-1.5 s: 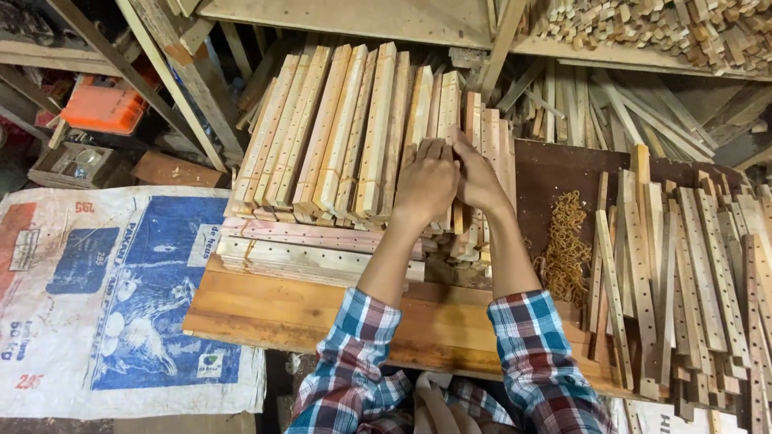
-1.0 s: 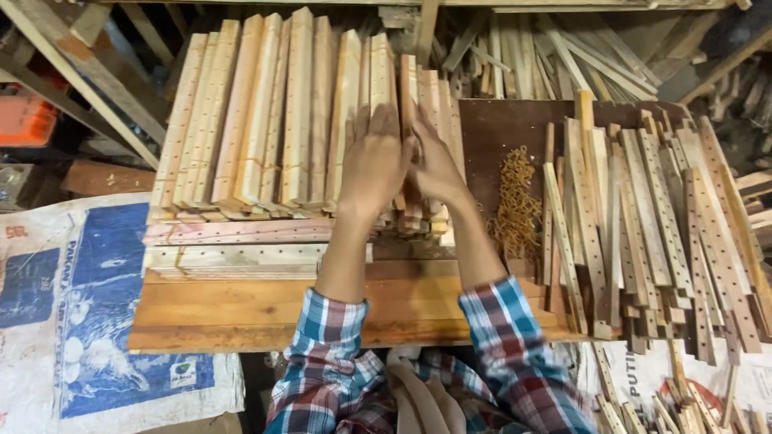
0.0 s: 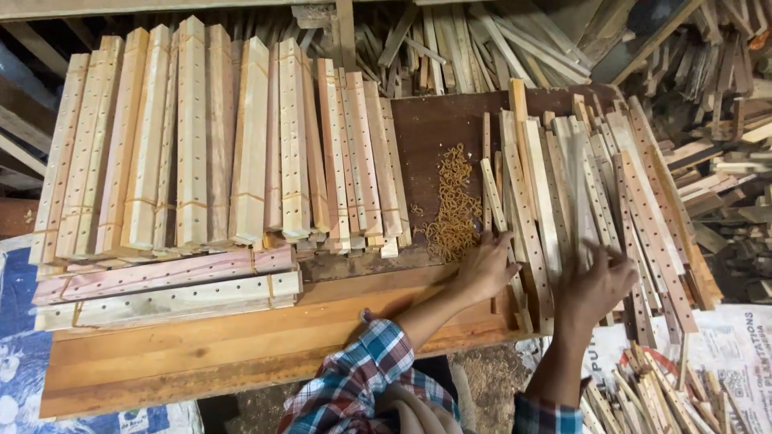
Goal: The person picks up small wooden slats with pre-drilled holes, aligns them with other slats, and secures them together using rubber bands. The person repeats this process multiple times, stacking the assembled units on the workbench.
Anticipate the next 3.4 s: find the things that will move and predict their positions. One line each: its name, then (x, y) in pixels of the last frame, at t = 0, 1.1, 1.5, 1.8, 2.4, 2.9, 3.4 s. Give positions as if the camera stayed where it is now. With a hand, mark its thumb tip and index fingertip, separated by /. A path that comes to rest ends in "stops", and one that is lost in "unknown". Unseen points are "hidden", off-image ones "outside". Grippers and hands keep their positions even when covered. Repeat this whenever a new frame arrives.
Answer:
cream drilled slat bundle: (526, 223) (527, 205) (468, 224) (448, 240) (396, 281) (392, 285) (388, 274)
thin pale drilled slat: (503, 235) (474, 253) stops
left hand: (520, 264)/(513, 230) (522, 237)/(514, 230) (470, 223)/(468, 213) (450, 252)/(448, 230) (433, 284)/(430, 260) (446, 273)/(437, 262) (437, 260)/(428, 247)
right hand: (562, 248)/(581, 242) (512, 268)/(541, 248) (465, 279)/(454, 288) (438, 293)/(427, 282) (488, 233)/(480, 226) (482, 240)/(473, 234) (454, 209)/(459, 202)

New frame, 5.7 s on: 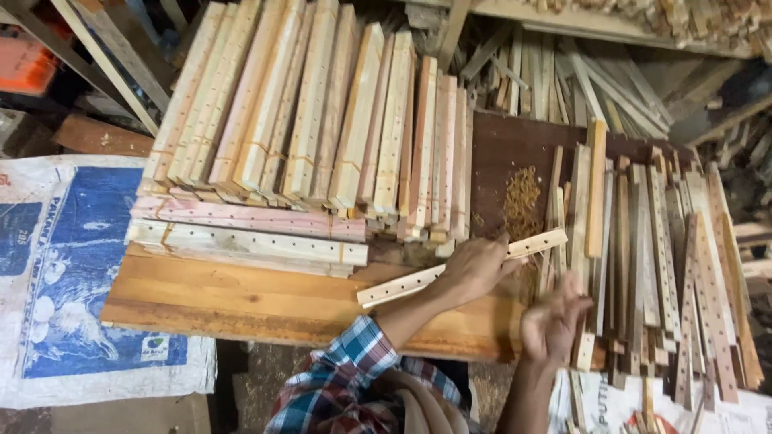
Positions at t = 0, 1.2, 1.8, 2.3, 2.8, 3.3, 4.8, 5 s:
cream drilled slat bundle: (463, 266) (521, 199) (510, 254) (474, 249) (465, 244) (463, 245) (486, 293) (500, 303)
left hand: (521, 260)/(504, 249) (542, 199)/(541, 201) (509, 279)/(506, 255) (505, 253)/(499, 241) (494, 249)/(484, 235) (495, 251)/(484, 237) (536, 303)/(533, 287) (541, 319)/(537, 301)
right hand: (589, 294)/(582, 290) (542, 279)/(557, 271) (621, 218)/(618, 199) (579, 204)/(569, 195) (525, 227)/(532, 223) (517, 228)/(524, 232) (590, 268)/(587, 261) (594, 301)/(588, 289)

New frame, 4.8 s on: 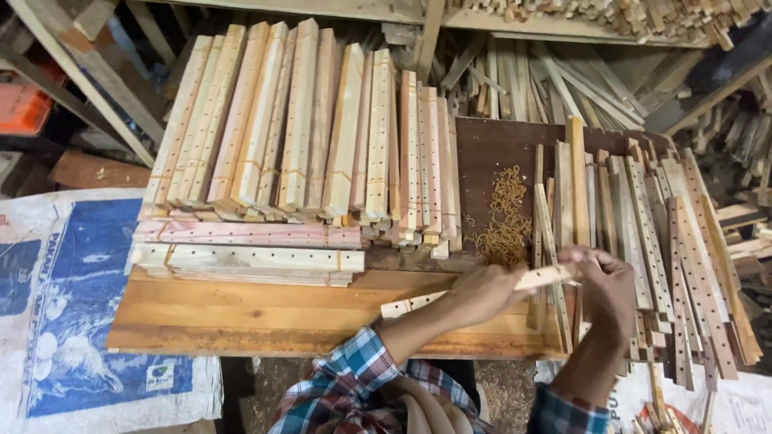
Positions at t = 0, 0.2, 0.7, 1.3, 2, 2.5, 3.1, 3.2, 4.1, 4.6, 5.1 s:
cream drilled slat bundle: (480, 291) (495, 299) (496, 297) (468, 186) (366, 118) (364, 125) stops
yellowish drilled slat bundle: (579, 183) (579, 183) (579, 183) (579, 183) (579, 183) (579, 183) (582, 182) (582, 183) (574, 211) (554, 241) (523, 277)
left hand: (527, 294)/(524, 280) (534, 309)/(529, 293) (539, 334)/(523, 317) (493, 229)/(493, 232) (383, 137)/(374, 125) (529, 214)/(526, 194) (565, 254)/(565, 241) (561, 248)/(562, 237) (559, 248)/(563, 239) (553, 252)/(549, 244) (505, 297)/(517, 285)
right hand: (576, 257)/(573, 251) (583, 289)/(576, 278) (579, 325)/(573, 308) (543, 250)/(534, 222) (358, 195)/(371, 173) (500, 240)/(501, 224) (581, 249)/(588, 231) (590, 246)/(596, 228) (548, 268)/(563, 266) (543, 299)/(543, 288) (583, 248)/(568, 233)

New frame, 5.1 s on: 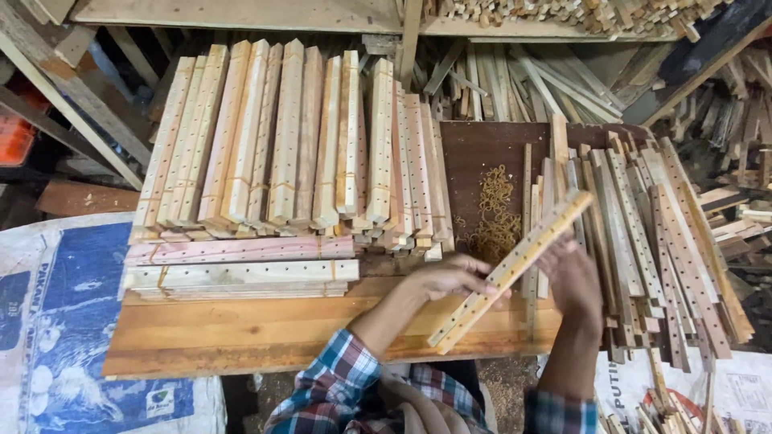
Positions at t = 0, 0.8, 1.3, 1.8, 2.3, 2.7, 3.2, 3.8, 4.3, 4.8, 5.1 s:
yellowish drilled slat bundle: (511, 272) (447, 251) (440, 257) (434, 256) (441, 256) (442, 256) (439, 252) (448, 266) (455, 280) (520, 305) (575, 235)
left hand: (495, 293)/(506, 280) (478, 261)/(477, 238) (485, 254)/(475, 241) (484, 255)/(471, 245) (483, 262)/(476, 240) (483, 263)/(479, 241) (477, 257)/(474, 239) (502, 271)/(489, 259) (511, 277)/(502, 267) (579, 330)/(575, 309) (579, 261)/(560, 265)
right hand: (567, 240)/(552, 227) (526, 221)/(529, 210) (545, 225)/(528, 219) (513, 243)/(518, 237) (486, 256)/(488, 250) (488, 255)/(491, 252) (551, 258)/(552, 271) (519, 278)/(513, 289) (549, 257)/(543, 248) (626, 317)/(616, 311) (616, 305)/(626, 300)

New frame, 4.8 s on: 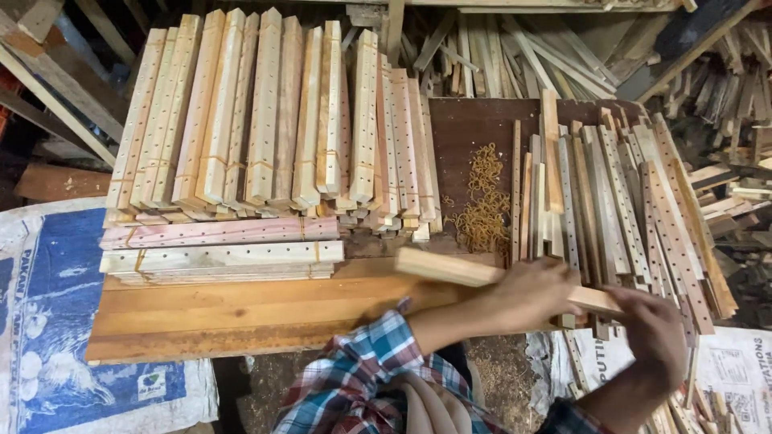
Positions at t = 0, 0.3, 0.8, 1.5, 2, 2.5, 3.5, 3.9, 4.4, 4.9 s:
yellowish drilled slat bundle: (513, 285) (567, 213) (506, 204) (463, 222) (463, 217) (465, 218) (471, 223) (475, 230) (477, 252) (500, 297)
left hand: (571, 307)/(567, 287) (572, 239)/(553, 243) (515, 230)/(499, 223) (482, 236)/(473, 218) (481, 231)/(470, 221) (478, 230)/(470, 212) (496, 225)/(483, 212) (501, 229)/(492, 211) (512, 257)/(502, 247) (524, 331)/(522, 309)
right hand: (618, 295)/(608, 288) (608, 283)/(618, 278) (500, 252)/(491, 250) (559, 188)/(545, 181) (504, 212)/(510, 212) (481, 230)/(481, 227) (546, 222)/(534, 243) (587, 218)/(567, 210) (559, 231)/(553, 233) (592, 339)/(563, 297)

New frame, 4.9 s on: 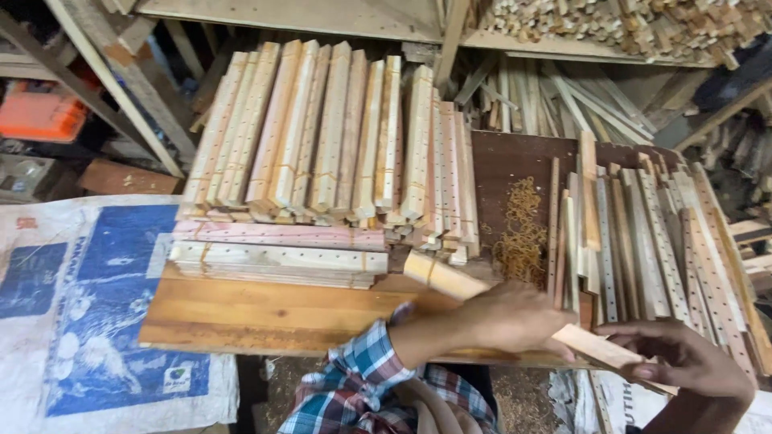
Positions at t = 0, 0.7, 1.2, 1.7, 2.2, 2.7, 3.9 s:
yellowish drilled slat bundle: (537, 322) (362, 131) stops
thin brown wooden slat: (552, 231) (552, 231) (552, 231) (552, 231) (559, 238) (557, 241) (550, 250)
thin pale drilled slat: hidden hidden hidden (576, 243) (578, 242) (571, 239) (602, 246)
left hand: (565, 354)/(562, 334) (378, 124)/(391, 109) (428, 130)/(423, 82) (554, 280)/(548, 286) (561, 300)/(556, 289) (567, 298)/(547, 281) (552, 291)/(540, 278)
right hand: (631, 373)/(601, 330) (347, 178)/(371, 153) (393, 207)/(422, 149) (576, 313)/(587, 319) (566, 273)/(574, 268) (559, 266)/(567, 259) (578, 279)/(583, 293)

